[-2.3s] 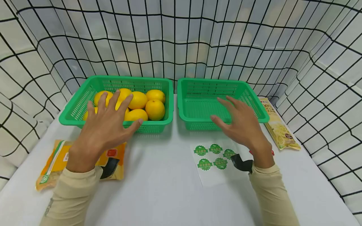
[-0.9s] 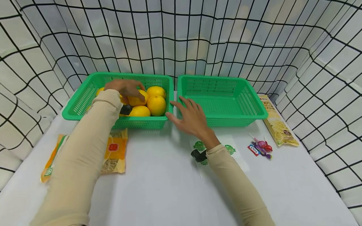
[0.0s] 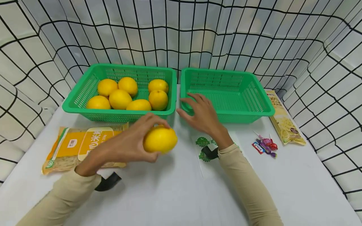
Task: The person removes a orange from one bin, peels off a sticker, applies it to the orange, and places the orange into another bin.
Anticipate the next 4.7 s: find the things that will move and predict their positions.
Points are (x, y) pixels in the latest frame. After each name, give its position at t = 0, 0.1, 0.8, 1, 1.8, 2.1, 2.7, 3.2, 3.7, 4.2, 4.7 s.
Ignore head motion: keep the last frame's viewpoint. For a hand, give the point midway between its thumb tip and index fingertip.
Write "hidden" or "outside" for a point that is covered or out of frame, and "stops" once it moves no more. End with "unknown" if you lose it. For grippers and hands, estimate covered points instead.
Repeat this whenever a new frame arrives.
yellow-orange citrus fruit: (160, 140) (168, 152) (173, 153) stops
round green sticker: (202, 142) (202, 142) (201, 141) (201, 141) (176, 146) (173, 148) stops
left hand: (157, 139) (164, 152) (166, 155) (166, 155) (163, 151) (163, 151) (162, 151) (161, 153) (165, 155) (164, 154) (161, 150)
right hand: (173, 105) (174, 106) (196, 140) (196, 141) (175, 140) (170, 143) (166, 150) (174, 152) (174, 149) (171, 152) (170, 150)

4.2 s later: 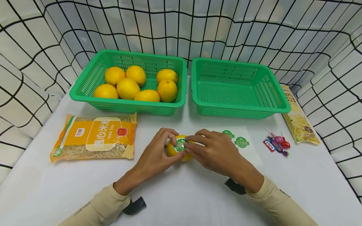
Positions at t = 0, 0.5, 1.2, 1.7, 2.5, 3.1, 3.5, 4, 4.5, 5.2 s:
yellow-orange citrus fruit: (180, 148) (182, 149) (183, 151) (220, 143) (214, 82) (209, 83) (207, 82) (211, 87) stops
round green sticker: (180, 146) (183, 145) (186, 148) (228, 145) (214, 78) (208, 78) (207, 76) (216, 93) stops
left hand: (173, 149) (170, 145) (169, 140) (197, 111) (195, 109) (193, 109) (193, 110) (193, 110) (190, 127) (156, 80)
right hand: (180, 147) (180, 145) (170, 147) (206, 139) (200, 81) (197, 81) (196, 80) (202, 77) (205, 88) (192, 109)

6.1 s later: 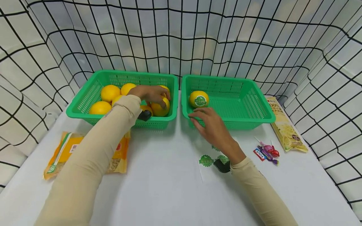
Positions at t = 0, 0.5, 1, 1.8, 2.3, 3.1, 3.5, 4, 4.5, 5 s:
yellow-orange citrus fruit: (160, 106) (160, 95) (175, 149) (177, 156) (176, 155) stops
round green sticker: (206, 161) (206, 161) (206, 161) (206, 161) (205, 160) (205, 157) (204, 150) (174, 149) stops
left hand: (161, 104) (159, 91) (173, 145) (169, 153) (168, 152) (167, 151) (166, 152) (164, 151) (164, 151) (165, 154)
right hand: (183, 119) (187, 119) (189, 119) (198, 152) (200, 159) (201, 153) (196, 148) (169, 145) (169, 145) (171, 151)

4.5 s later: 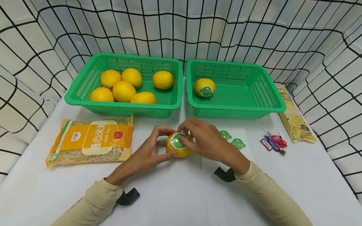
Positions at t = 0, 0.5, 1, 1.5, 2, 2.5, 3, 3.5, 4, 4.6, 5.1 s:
yellow-orange citrus fruit: (180, 144) (180, 145) (179, 144) (179, 145) (180, 144) (180, 144) (180, 144) (218, 121) (211, 95) (205, 100) (205, 100)
round green sticker: (178, 141) (178, 141) (178, 141) (179, 143) (180, 141) (180, 139) (183, 141) (227, 119) (210, 90) (202, 97) (204, 97)
left hand: (168, 142) (169, 145) (168, 139) (167, 140) (167, 143) (167, 142) (168, 142) (190, 120) (189, 108) (189, 109) (191, 117)
right hand: (173, 136) (175, 143) (180, 143) (177, 143) (175, 143) (174, 142) (169, 145) (207, 121) (198, 94) (192, 101) (199, 95)

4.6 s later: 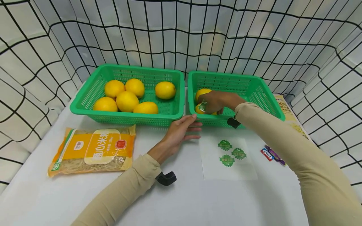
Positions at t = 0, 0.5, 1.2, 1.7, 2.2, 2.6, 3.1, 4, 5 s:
yellow-orange citrus fruit: (165, 90) (165, 90) (165, 90) (165, 90) (166, 93) (165, 84) (176, 112) (181, 152) (184, 156)
left hand: (190, 117) (193, 126) (162, 96) (160, 81) (167, 91) (166, 82) (177, 112) (177, 151) (176, 153)
right hand: (193, 109) (200, 104) (191, 114) (191, 116) (191, 116) (191, 116) (198, 117) (215, 128) (217, 143)

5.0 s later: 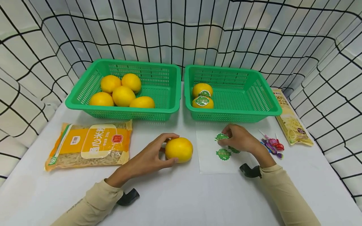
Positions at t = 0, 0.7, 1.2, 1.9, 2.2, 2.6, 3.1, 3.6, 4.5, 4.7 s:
yellow-orange citrus fruit: (179, 150) (180, 149) (179, 149) (179, 147) (180, 148) (180, 148) (180, 147) (179, 147) (199, 147) (210, 146)
round green sticker: (222, 138) (187, 146) (182, 148) (181, 145) (182, 146) (181, 147) (181, 145) (180, 143) (203, 145) (215, 145)
left hand: (172, 148) (169, 147) (169, 147) (169, 146) (170, 146) (174, 146) (172, 144) (171, 143) (183, 128) (190, 117)
right hand: (214, 138) (184, 143) (177, 146) (177, 148) (179, 149) (181, 149) (178, 143) (175, 144) (188, 147) (199, 146)

